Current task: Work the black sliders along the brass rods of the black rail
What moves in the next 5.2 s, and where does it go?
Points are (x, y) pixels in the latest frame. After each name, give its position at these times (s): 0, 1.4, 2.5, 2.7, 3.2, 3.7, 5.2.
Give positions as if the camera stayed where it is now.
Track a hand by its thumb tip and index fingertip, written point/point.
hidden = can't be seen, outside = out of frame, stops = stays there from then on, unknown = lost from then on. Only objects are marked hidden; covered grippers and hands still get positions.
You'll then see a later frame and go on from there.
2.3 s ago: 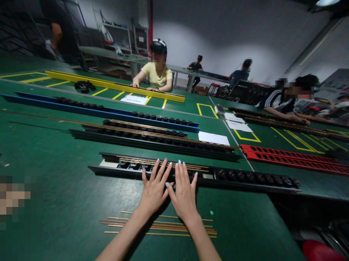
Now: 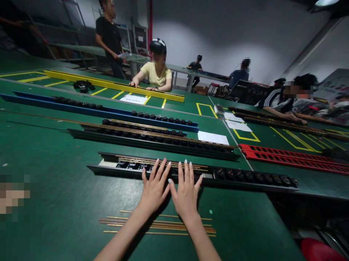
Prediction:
right hand: (172, 179)/(179, 163) (175, 177)/(182, 163) (181, 176)/(187, 162) (180, 176)/(187, 162) (179, 176)/(187, 161) (178, 176)/(186, 161) (174, 178)/(180, 162)

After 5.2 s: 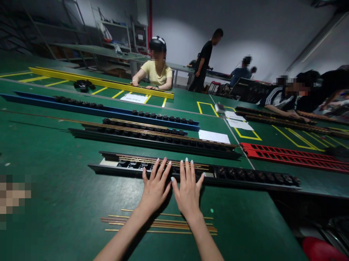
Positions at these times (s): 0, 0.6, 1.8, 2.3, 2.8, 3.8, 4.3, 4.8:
black rail with sliders and brass rods: (194, 173) (194, 173) (192, 173) (190, 176) (177, 171) (121, 161) (124, 164) (124, 164)
single brass rod: (167, 214) (167, 214) (167, 214) (167, 214) (167, 214) (167, 214) (159, 217) (165, 217)
left hand: (167, 180)/(171, 164) (166, 181)/(171, 164) (167, 179)/(171, 164) (167, 183)/(170, 164) (166, 186)/(169, 185) (160, 174)/(153, 158) (157, 174)/(151, 157) (156, 171)/(151, 155)

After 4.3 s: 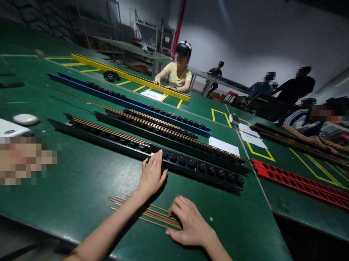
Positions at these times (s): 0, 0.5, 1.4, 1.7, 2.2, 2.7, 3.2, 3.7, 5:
single brass rod: (161, 210) (167, 211) (178, 215) (178, 214) (176, 205) (198, 178) (200, 168) stops
bunch of brass rods: (155, 217) (162, 212) (160, 211) stops
left hand: (165, 169)/(163, 151) (165, 166)/(163, 150) (165, 170)/(162, 152) (160, 169)/(156, 152) (179, 194)/(181, 191) (187, 178)/(187, 175) (188, 173)/(192, 161) (189, 174)/(192, 160) (190, 175)/(195, 161)
right hand: (168, 232)/(171, 217) (176, 220)/(172, 212) (173, 218)/(174, 213) (174, 211)/(173, 212) (182, 205)/(179, 206) (205, 181)/(201, 175) (203, 171)/(200, 168) (202, 172)/(199, 164) (201, 172)/(199, 163)

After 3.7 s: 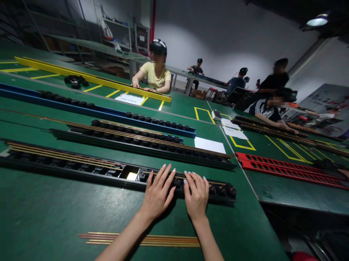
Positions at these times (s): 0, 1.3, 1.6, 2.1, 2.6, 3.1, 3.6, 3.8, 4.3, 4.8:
right hand: (188, 182)/(185, 173) (187, 182)/(184, 172) (187, 182)/(185, 171) (186, 183)/(185, 171) (186, 185)/(187, 171) (189, 185)/(190, 171) (189, 184)/(194, 170) (188, 185)/(193, 171) (189, 185)/(194, 171) (196, 183)/(200, 170)

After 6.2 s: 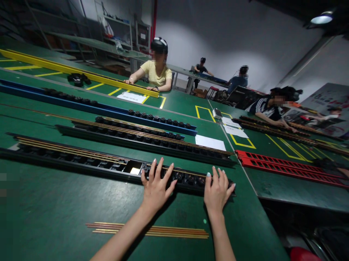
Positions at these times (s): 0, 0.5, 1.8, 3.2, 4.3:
left hand: (175, 180)/(174, 165) (173, 178)/(168, 161) (169, 177)/(167, 163) (166, 175)/(167, 163) (166, 176)/(165, 162)
right hand: (209, 176)/(213, 168) (209, 176)/(215, 166) (207, 177)/(207, 168) (210, 177)/(205, 175) (209, 178)/(204, 176)

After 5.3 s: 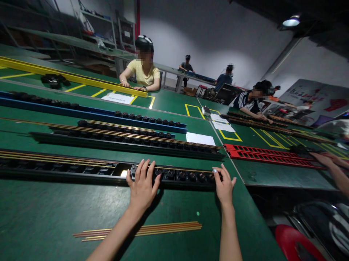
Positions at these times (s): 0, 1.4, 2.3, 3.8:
right hand: (215, 172)/(213, 171) (215, 172)/(213, 167) (226, 172)/(218, 169) (199, 173)/(198, 163)

